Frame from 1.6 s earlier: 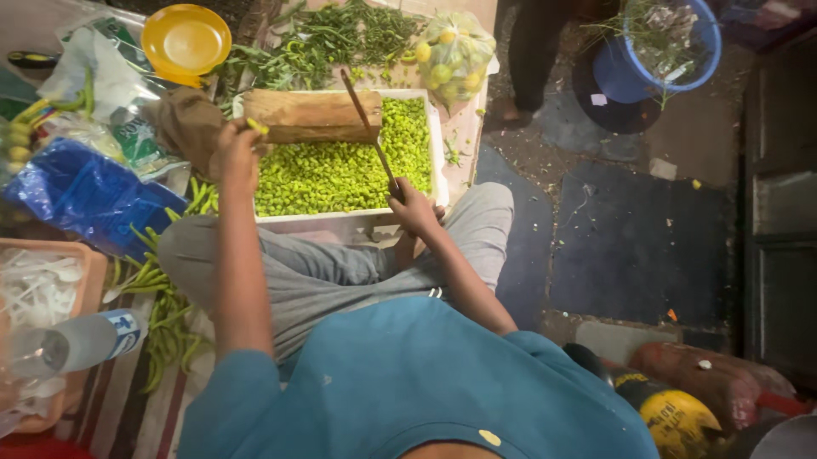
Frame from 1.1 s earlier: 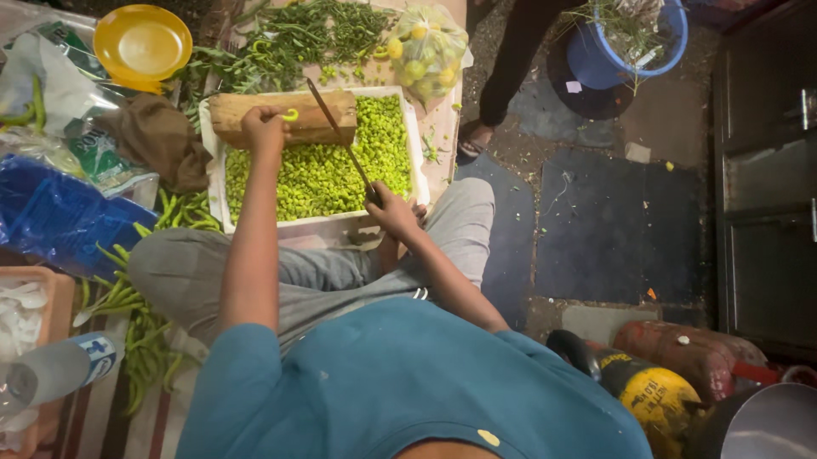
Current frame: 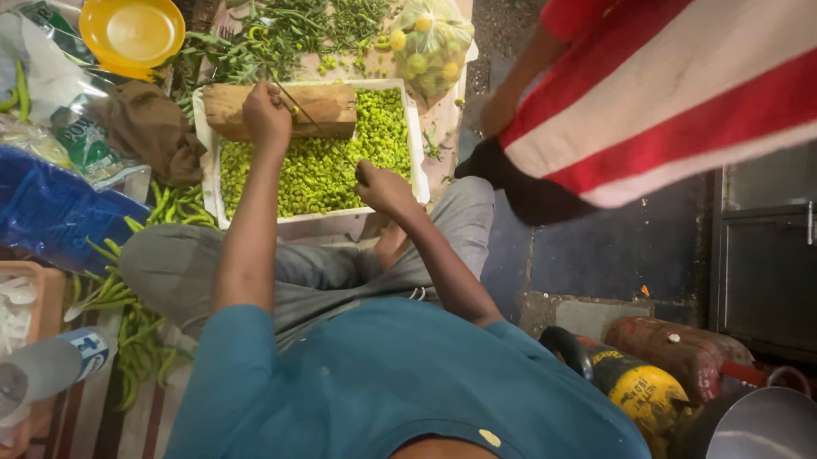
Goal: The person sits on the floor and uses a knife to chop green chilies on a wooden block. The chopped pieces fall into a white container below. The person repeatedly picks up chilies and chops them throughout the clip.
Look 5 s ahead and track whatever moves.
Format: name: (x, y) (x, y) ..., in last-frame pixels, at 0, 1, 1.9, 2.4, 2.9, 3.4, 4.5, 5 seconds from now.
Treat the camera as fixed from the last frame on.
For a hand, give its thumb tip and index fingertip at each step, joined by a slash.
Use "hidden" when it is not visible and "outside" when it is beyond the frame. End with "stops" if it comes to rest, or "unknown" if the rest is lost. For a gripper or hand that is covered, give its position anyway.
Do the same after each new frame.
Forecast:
long knife with a dark handle: (319, 131) (314, 131) (308, 132) (304, 126) (309, 128) (305, 127) (309, 110) (310, 113)
left hand: (274, 100)/(275, 95) (283, 105)/(272, 99) (287, 107)/(275, 100) (286, 109)/(275, 103) (288, 108)/(273, 95) (291, 115)/(275, 104) (290, 108)/(293, 95) (291, 110)/(293, 99)
right hand: (358, 185)/(363, 176) (342, 182)/(349, 172) (327, 180)/(332, 178) (320, 168)/(327, 154) (321, 158)/(327, 149) (314, 167)/(322, 153) (320, 140)/(320, 137) (321, 142)/(325, 132)

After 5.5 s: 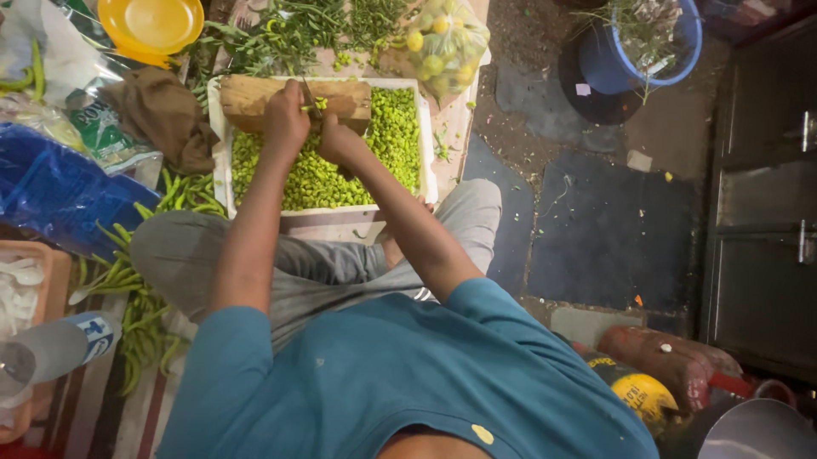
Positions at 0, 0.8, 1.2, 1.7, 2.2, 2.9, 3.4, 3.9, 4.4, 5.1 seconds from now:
left hand: (296, 106)/(298, 96) (298, 108)/(298, 100) (300, 108)/(301, 98) (305, 99)/(303, 94) (300, 103)/(297, 95) (304, 97)/(299, 93) (297, 99)/(297, 99) (300, 110)/(300, 104) (301, 125)/(291, 111) (352, 168)/(340, 156)
right hand: (323, 145)/(332, 129) (323, 148)/(333, 130) (315, 133)/(322, 126) (313, 128)/(322, 128) (321, 143)/(332, 120) (319, 139)/(325, 134) (323, 143)/(331, 129) (330, 153)/(335, 137) (327, 39)/(324, 31) (257, 102)/(253, 87)

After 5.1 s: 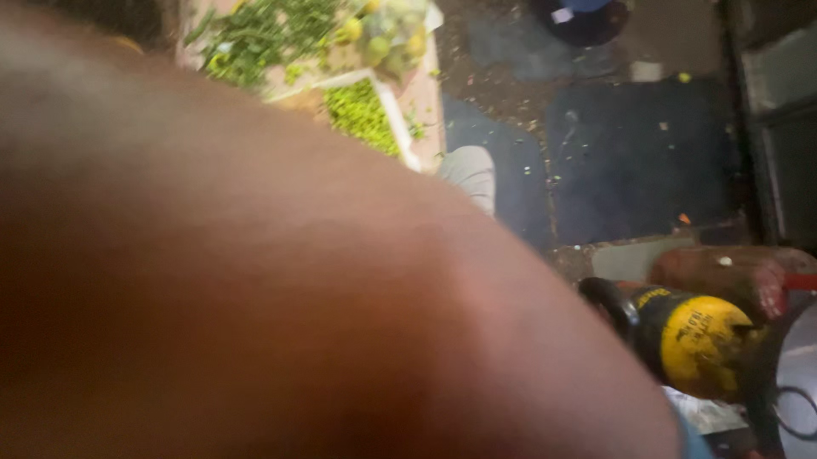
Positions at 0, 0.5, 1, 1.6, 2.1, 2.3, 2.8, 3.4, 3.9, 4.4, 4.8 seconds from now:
long knife with a dark handle: hidden hidden (132, 52) (279, 121) (304, 144) (304, 139) (339, 109) (312, 99) (307, 93) (302, 98) (300, 102)
green chili: hidden hidden hidden hidden hidden (169, 164) (283, 98) (284, 103) stops
left hand: (309, 152)/(292, 144) (303, 114)/(278, 112) (185, 163)/(151, 159) (211, 200)/(179, 185) (191, 203)/(154, 183) (172, 186)/(133, 172) (285, 108)/(268, 105) (277, 111)/(265, 109) (276, 110)/(266, 105) stops
right hand: (210, 113)/(202, 98) (205, 136)/(194, 116) (225, 105)/(213, 76) (334, 158)/(326, 148) (352, 186)/(354, 173) (356, 187)/(356, 174) (360, 177)/(365, 169) (348, 148)/(356, 140) (340, 138)/(341, 130) (331, 139)/(336, 125) (329, 138)/(332, 130)

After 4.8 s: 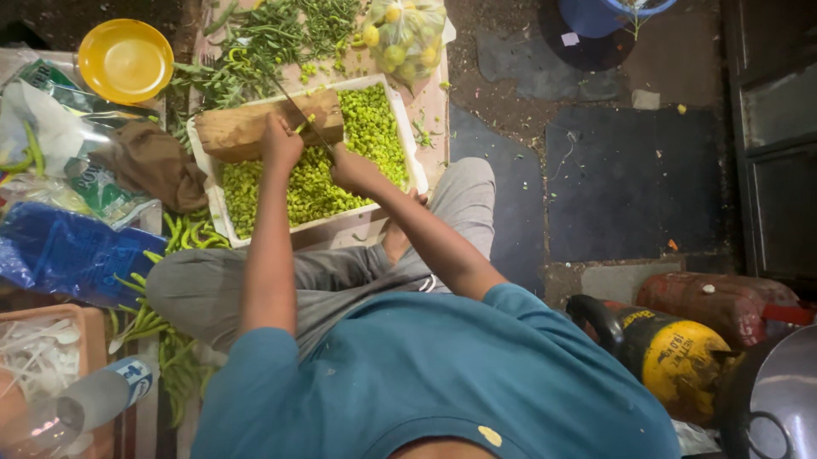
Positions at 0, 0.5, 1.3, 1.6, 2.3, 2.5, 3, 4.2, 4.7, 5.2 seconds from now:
long knife with a dark handle: (311, 128) (310, 132) (306, 123) (306, 119) (303, 119) (300, 122) (304, 121) (339, 121) (337, 165) (338, 134)
left hand: (290, 132)/(281, 125) (294, 131)/(285, 125) (294, 129)/(279, 116) (289, 124)/(284, 118) (290, 124)/(287, 117) (292, 124)/(285, 122) (290, 126)/(284, 125) (189, 201)/(170, 200) (205, 237)/(197, 229) (217, 166)/(187, 154)
right hand: (335, 163)/(339, 156) (331, 164)/(336, 153) (338, 162)/(339, 154) (335, 160)/(335, 155) (327, 155)/(329, 155) (325, 159)/(326, 159) (327, 155)/(331, 157) (355, 141)/(358, 135) (357, 193)/(360, 187) (373, 190)/(383, 180)

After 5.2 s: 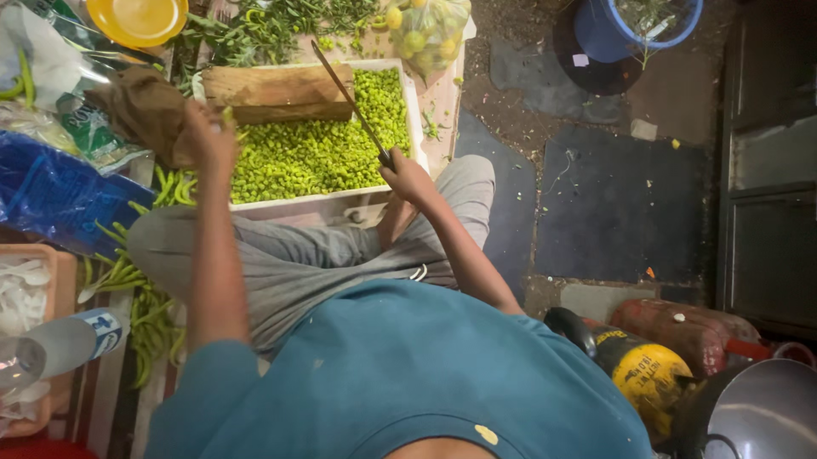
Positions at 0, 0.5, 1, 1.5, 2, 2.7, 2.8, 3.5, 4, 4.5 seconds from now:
long knife with a dark handle: (354, 107) (352, 97) (348, 91) (344, 91) (342, 87) (336, 91) (336, 91) (331, 91) (326, 97) (324, 96)
green chili: (227, 119) (317, 84) (322, 81) hidden hidden hidden hidden (321, 90) stops
left hand: (226, 120)/(197, 102) (307, 84)/(298, 78) (311, 81)/(315, 75) (321, 76)/(321, 72) (323, 74)/(322, 72) (316, 84)/(315, 81) (316, 84)/(315, 80) (310, 89)/(302, 88) (303, 94)/(300, 90) (297, 82)/(295, 79)
right hand: (380, 169)/(390, 160) (371, 150)/(382, 145) (369, 146)/(379, 142) (366, 146)/(377, 138) (358, 134)/(365, 128) (357, 142)/(366, 133) (357, 141)/(366, 133) (352, 144)/(361, 135) (345, 142)/(352, 127) (354, 152)/(361, 146)

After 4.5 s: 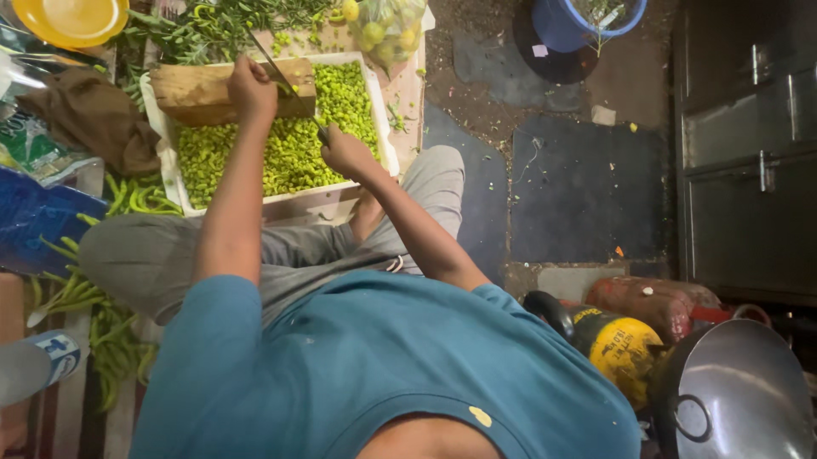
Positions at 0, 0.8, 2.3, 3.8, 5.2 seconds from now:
long knife with a dark handle: (290, 91) (286, 87) (289, 96) (336, 100) (320, 153)
left hand: (259, 77)/(257, 74) (266, 88)/(258, 78) (264, 84)/(258, 78) (162, 345)/(153, 336) (122, 136)/(113, 131)
right hand: (326, 147)/(332, 140) (310, 136)/(316, 129) (317, 147)/(321, 143) (371, 135)/(376, 130) (339, 184)/(348, 173)

